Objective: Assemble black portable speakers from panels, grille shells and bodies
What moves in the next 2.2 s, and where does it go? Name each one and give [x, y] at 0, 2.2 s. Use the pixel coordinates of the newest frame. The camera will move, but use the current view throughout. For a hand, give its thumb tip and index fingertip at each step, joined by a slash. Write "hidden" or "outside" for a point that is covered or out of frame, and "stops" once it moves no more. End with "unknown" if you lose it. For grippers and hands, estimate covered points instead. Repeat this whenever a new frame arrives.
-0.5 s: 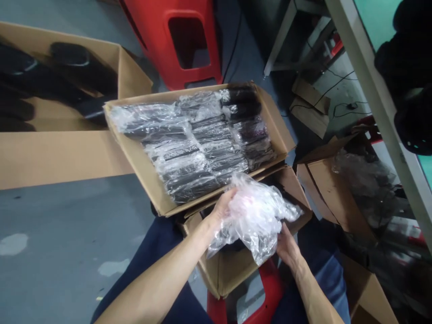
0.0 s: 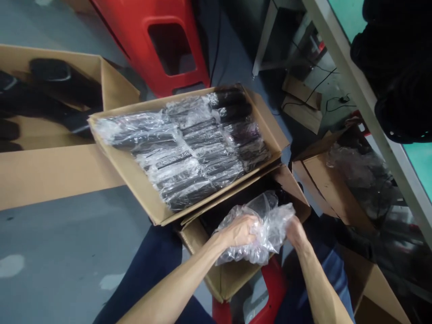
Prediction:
bunch of crumpled clear plastic bags: [242, 236] [229, 233]
clear plastic bag: [278, 225] [303, 208]
left hand: [253, 239]/[255, 238] [245, 217]/[246, 217]
right hand: [284, 213]/[282, 212] [316, 189]/[316, 193]

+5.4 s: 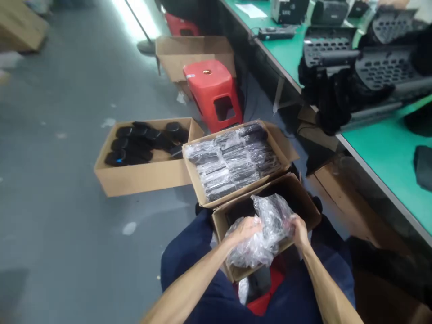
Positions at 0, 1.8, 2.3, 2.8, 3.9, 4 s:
bunch of crumpled clear plastic bags: [247, 245] [220, 260] [222, 259] [224, 258] [204, 256] [200, 270]
clear plastic bag: hidden [279, 230] [275, 240] [260, 247] [260, 231] [248, 236]
black perforated panel: hidden [279, 220] [269, 230] [258, 225] [263, 239] hidden
left hand: [263, 225]/[257, 232] [241, 245]/[234, 254] unknown
right hand: [290, 219]/[290, 223] [284, 220]/[285, 227] [272, 246]/[263, 244] [274, 234]/[271, 215] [261, 228]/[262, 233] [257, 231]/[257, 236]

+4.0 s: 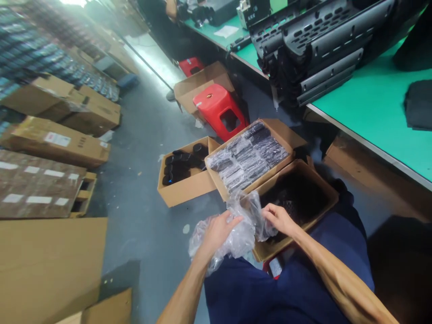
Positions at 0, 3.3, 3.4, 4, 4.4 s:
bunch of crumpled clear plastic bags: [220, 239] [233, 212] [233, 211] [232, 207] [231, 204]
clear plastic bag: hidden [264, 189] [264, 189] [279, 196] [294, 210]
black perforated panel: hidden hidden hidden [281, 199] [295, 212]
right hand: [261, 209]/[264, 214] [238, 218]/[239, 214] [261, 198]/[265, 199] [286, 188]/[291, 192] [303, 195]/[300, 190]

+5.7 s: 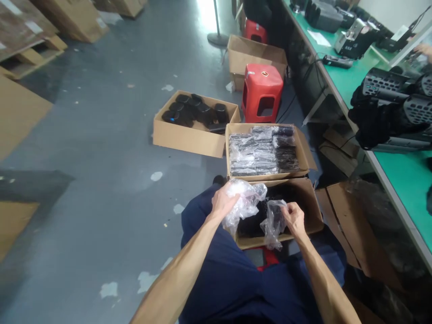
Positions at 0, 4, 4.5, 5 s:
black perforated panel: hidden [277, 200] [277, 210] [280, 204]
right hand: [281, 205]/[287, 214] [279, 188]/[280, 183] [285, 199]/[286, 208] [296, 197]/[298, 210]

